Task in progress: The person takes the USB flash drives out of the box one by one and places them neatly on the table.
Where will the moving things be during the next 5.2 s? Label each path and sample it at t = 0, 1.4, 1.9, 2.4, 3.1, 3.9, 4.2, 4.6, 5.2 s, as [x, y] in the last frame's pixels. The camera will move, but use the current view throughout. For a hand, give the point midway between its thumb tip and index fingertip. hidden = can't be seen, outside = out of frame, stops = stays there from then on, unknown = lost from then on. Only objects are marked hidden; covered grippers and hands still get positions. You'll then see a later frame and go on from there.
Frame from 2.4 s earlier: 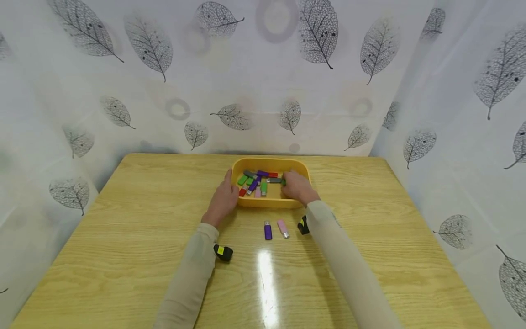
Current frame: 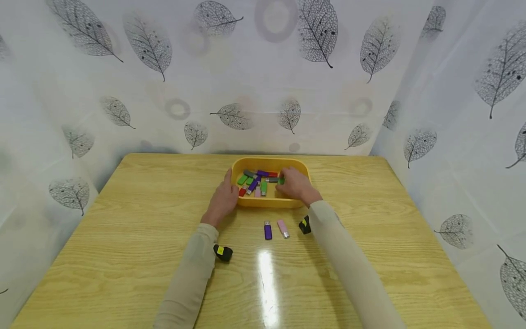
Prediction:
green USB flash drive: [281, 181] [288, 190] [295, 193] [297, 213] [295, 229] [293, 231] [288, 235] stops
right hand: [278, 184] [285, 195] [290, 197] [293, 217] [293, 236] [293, 236] [293, 235] [293, 238] [291, 238]

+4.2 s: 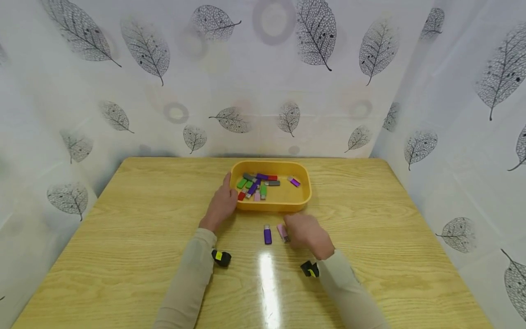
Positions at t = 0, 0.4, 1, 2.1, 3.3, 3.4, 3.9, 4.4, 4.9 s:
right hand: [293, 239] [293, 242] [291, 242] [283, 208] [260, 192] [261, 193] [259, 196] [260, 196] [264, 197]

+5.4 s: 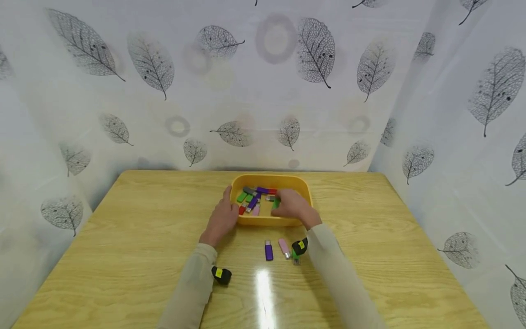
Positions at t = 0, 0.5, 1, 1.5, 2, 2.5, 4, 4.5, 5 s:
green USB flash drive: [275, 205] [277, 204] [276, 204] [273, 208] [272, 213] [271, 221] [258, 239] [261, 243] [261, 245]
right hand: [273, 210] [271, 206] [270, 205] [267, 210] [268, 217] [268, 224] [254, 244] [258, 249] [258, 251]

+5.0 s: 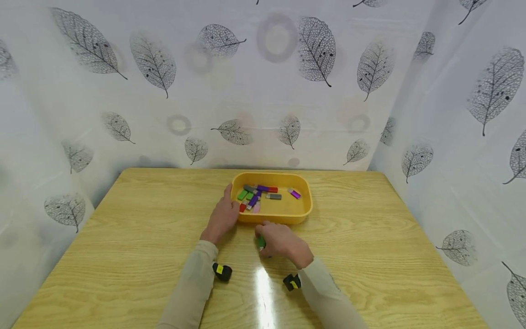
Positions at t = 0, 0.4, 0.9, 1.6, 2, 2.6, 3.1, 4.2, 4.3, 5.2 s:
right hand: [258, 248] [257, 247] [257, 248] [255, 238] [263, 221] [280, 197] [282, 199] [275, 200] [273, 200] [274, 206]

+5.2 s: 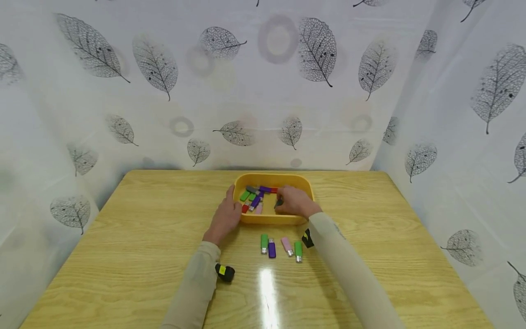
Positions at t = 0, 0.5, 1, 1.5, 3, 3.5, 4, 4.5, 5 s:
gray USB flash drive: [279, 202] [281, 201] [296, 204] [307, 217] [336, 244] stops
right hand: [276, 207] [278, 206] [294, 208] [306, 222] [333, 249] [333, 249] [332, 248] [326, 233] [311, 214]

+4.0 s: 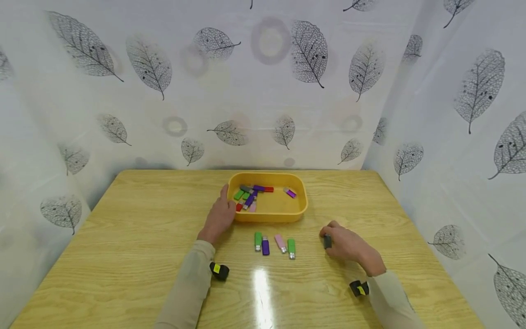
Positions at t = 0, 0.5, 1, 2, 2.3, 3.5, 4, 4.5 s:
right hand: [324, 245] [318, 230] [303, 212] [276, 195] [276, 197] [276, 194] [278, 199] [283, 195]

